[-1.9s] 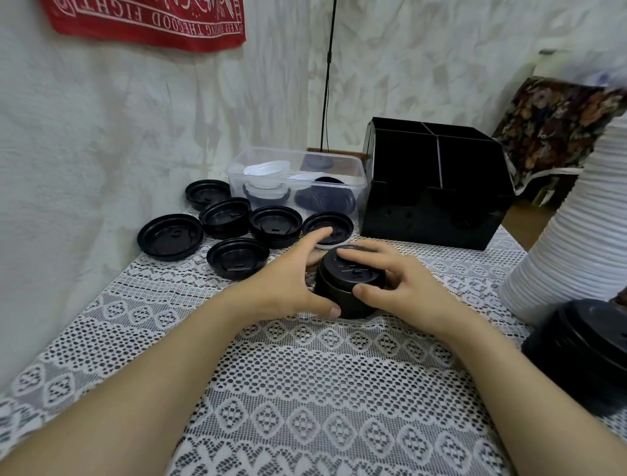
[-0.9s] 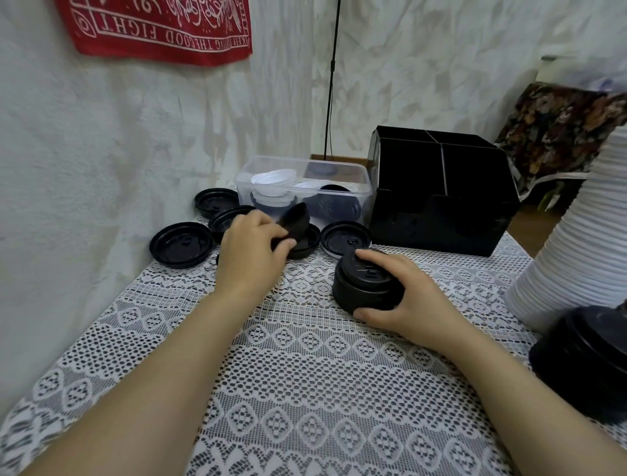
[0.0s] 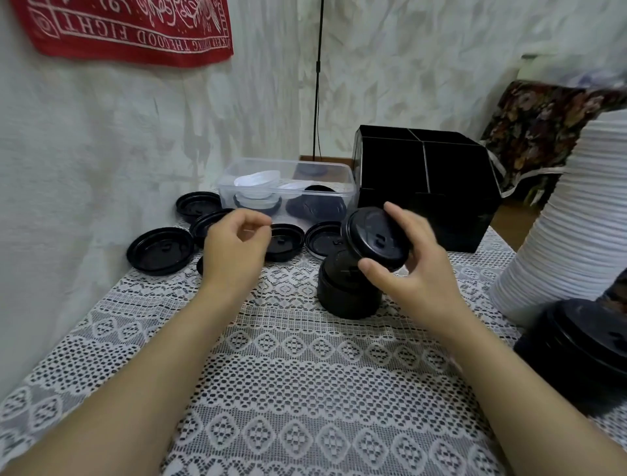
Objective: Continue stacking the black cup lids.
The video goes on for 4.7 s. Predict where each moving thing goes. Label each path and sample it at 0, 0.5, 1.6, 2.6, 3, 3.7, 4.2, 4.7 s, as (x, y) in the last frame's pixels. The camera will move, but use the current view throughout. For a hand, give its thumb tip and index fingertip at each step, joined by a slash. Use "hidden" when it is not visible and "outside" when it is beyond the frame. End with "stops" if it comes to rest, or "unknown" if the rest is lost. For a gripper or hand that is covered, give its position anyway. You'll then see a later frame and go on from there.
black cup lid: (376, 238) (353, 267) (353, 266) hidden hidden hidden hidden hidden
black cup lid: (281, 240) (282, 239) (269, 209) (358, 257) (352, 266) (353, 265) hidden hidden
black cup lid: hidden hidden (283, 251) (283, 251) (286, 252) (298, 213) (338, 240) (352, 254)
black cup lid: (201, 265) (201, 265) (201, 265) (201, 265) (201, 265) (201, 265) (201, 265) (245, 250)
left hand: (266, 227)/(273, 223) (281, 252)/(281, 239) (247, 203)/(257, 201) (265, 222)/(270, 219) (283, 264)/(285, 245) (293, 228)/(305, 212) (324, 267)/(345, 257) (269, 241)/(265, 233)
right hand: (355, 262)/(379, 202) (343, 294)/(338, 244) (342, 293)/(338, 244) (340, 285)/(352, 230) (337, 296)/(343, 245) (330, 281)/(358, 202) (329, 283)/(354, 203) (343, 279)/(352, 231)

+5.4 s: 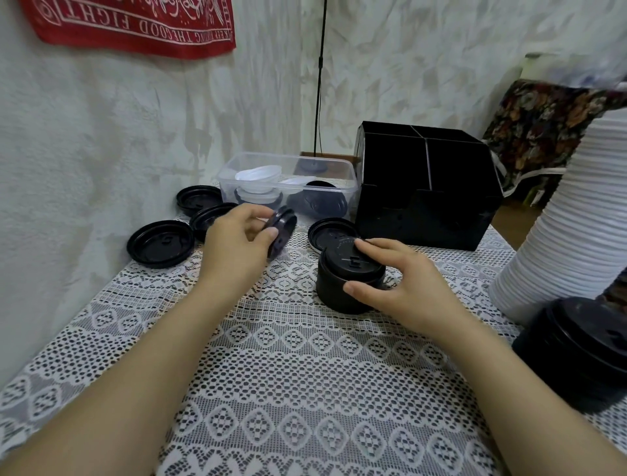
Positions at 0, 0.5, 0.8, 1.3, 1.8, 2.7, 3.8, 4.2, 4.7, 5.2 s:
black cup lid: (278, 233) (297, 215) (350, 245) (355, 254) (354, 254) (345, 255) (345, 255) (345, 255) (345, 255) hidden
black cup lid: (331, 234) (331, 234) (331, 234) (331, 234) (330, 231) (275, 234) (331, 246) (348, 250) (374, 233) (352, 252)
left hand: (272, 225)/(274, 212) (269, 215)/(272, 196) (322, 254)/(331, 214) (289, 238)/(294, 229) (310, 270)/(334, 234) (293, 239)/(283, 248) (304, 218)/(326, 209) (325, 231)/(337, 218) (288, 236)/(286, 217) (301, 264)/(298, 246)
right hand: (342, 285)/(350, 234) (338, 286)/(356, 216) (329, 282)/(356, 199) (338, 275)/(345, 228) (339, 280)/(336, 234) (339, 280)/(335, 236) (334, 279)/(356, 197) (318, 292)/(350, 205) (351, 252)/(367, 203) (330, 281)/(333, 236)

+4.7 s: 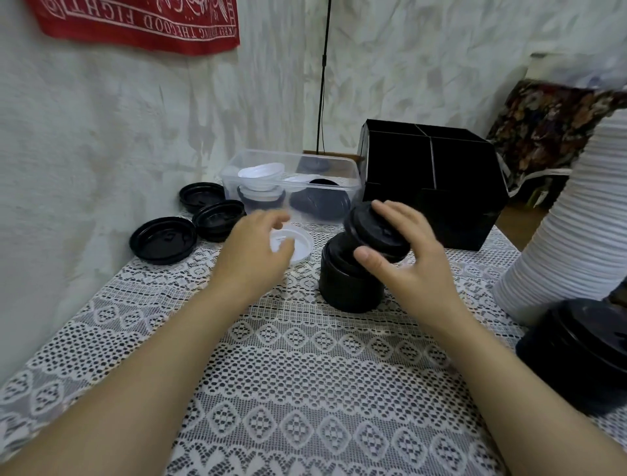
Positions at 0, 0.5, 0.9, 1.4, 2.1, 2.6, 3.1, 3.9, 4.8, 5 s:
black cup lid: (378, 232) (356, 250) (358, 248) (358, 248) (358, 248) (358, 248) (358, 248) (358, 248) hidden hidden
black cup lid: (218, 216) (218, 216) (218, 216) (218, 216) (238, 216) (268, 202) (339, 214) (404, 213) (361, 246) (362, 246)
left hand: (290, 234)/(289, 214) (304, 262)/(301, 244) (302, 262)/(300, 244) (268, 239)/(273, 210) (241, 221)/(240, 232) (241, 198)/(234, 185) (333, 242)/(327, 190) (334, 256)/(319, 209) (287, 232)/(293, 203) (251, 243)/(244, 240)
right hand: (355, 251)/(371, 202) (333, 279)/(337, 235) (331, 319)/(337, 239) (337, 308)/(350, 237) (336, 309)/(347, 239) (335, 308)/(344, 234) (337, 255)/(365, 200) (387, 234)/(409, 187) (348, 272)/(352, 233) (348, 271)/(350, 234)

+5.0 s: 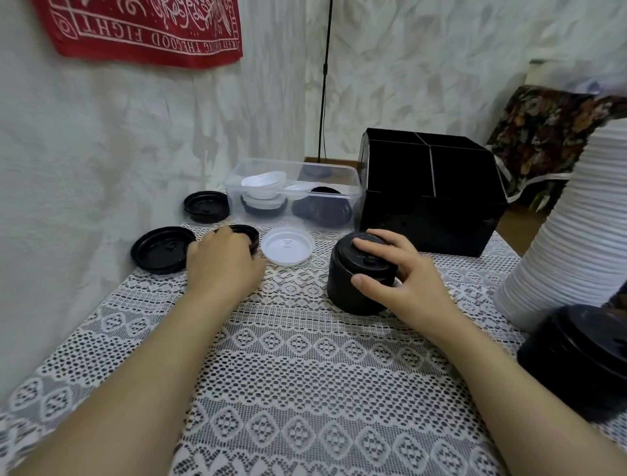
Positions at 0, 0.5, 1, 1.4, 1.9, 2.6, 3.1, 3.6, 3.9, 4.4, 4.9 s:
black cup lid: (241, 236) (252, 235) (252, 229) (312, 206) (363, 238) (370, 245) (365, 251) (370, 253) stops
black cup lid: hidden hidden (241, 253) (241, 253) (241, 253) (241, 253) (241, 253) (262, 249) (258, 244) (289, 198) (344, 218)
left hand: (254, 250)/(247, 248) (253, 243)/(258, 252) (244, 227)/(252, 235) (291, 217)/(299, 217) (366, 285)/(371, 262) (362, 289)/(348, 232) (362, 286)/(352, 235) (274, 250)/(262, 240) (265, 244)/(257, 257) (303, 225)/(300, 207) (339, 262)/(355, 251)
right hand: (350, 279)/(351, 242) (350, 278)/(351, 241) (351, 277)/(351, 240) (347, 281)/(351, 240) (329, 273)/(371, 196) (354, 268)/(367, 219) (355, 277)/(359, 229) (353, 275)/(361, 229) (353, 274)/(360, 228) (353, 275)/(360, 231) (350, 268)/(381, 195)

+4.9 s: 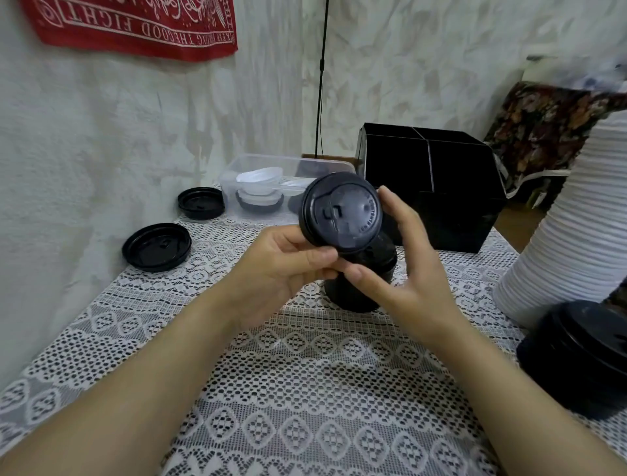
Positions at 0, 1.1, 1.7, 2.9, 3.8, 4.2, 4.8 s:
black cup lid: (341, 213) (364, 241) (362, 244) (363, 245) hidden hidden hidden
black cup lid: (157, 246) (157, 246) (157, 246) (250, 205) (321, 232) (328, 228) (336, 214)
black cup lid: hidden hidden hidden hidden (344, 232) (356, 225) (394, 206)
left hand: (336, 258)/(353, 247) (356, 276)/(337, 223) (354, 260)/(349, 226) (257, 225)/(260, 190) (326, 223)/(352, 213) (338, 257)/(347, 223) (327, 247)/(331, 224)
right hand: (347, 265)/(378, 189) (368, 263)/(364, 218) (352, 266)/(355, 226) (355, 264)/(358, 227) (324, 271)/(349, 193) (332, 253)/(352, 193) (388, 226)/(398, 187)

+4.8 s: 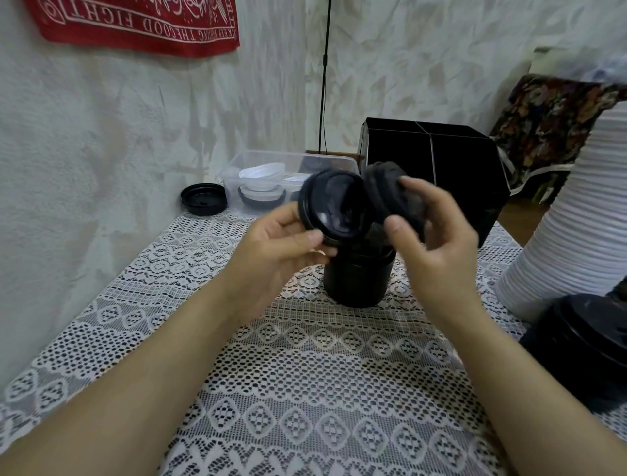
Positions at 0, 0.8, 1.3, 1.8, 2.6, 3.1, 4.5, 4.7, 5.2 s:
black cup lid: (334, 206) (287, 198) (336, 195) (356, 223) (362, 236) (361, 237) (345, 216) stops
black cup lid: (394, 199) (361, 239) (368, 237) hidden hidden hidden hidden hidden hidden
left hand: (326, 240)/(331, 217) (279, 195)/(287, 193) (330, 230)/(318, 232) (337, 229)/(332, 230) (354, 267)/(341, 215) (345, 246)/(349, 220) (238, 213)/(239, 196) (224, 211)/(221, 193) (207, 215)/(209, 204)
right hand: (387, 219)/(398, 180) (361, 266)/(351, 228) (361, 242)/(384, 178) (342, 262)/(363, 190) (353, 268)/(350, 222) (345, 269)/(346, 223) (322, 272)/(344, 208) (322, 264)/(345, 201) (321, 265)/(345, 203)

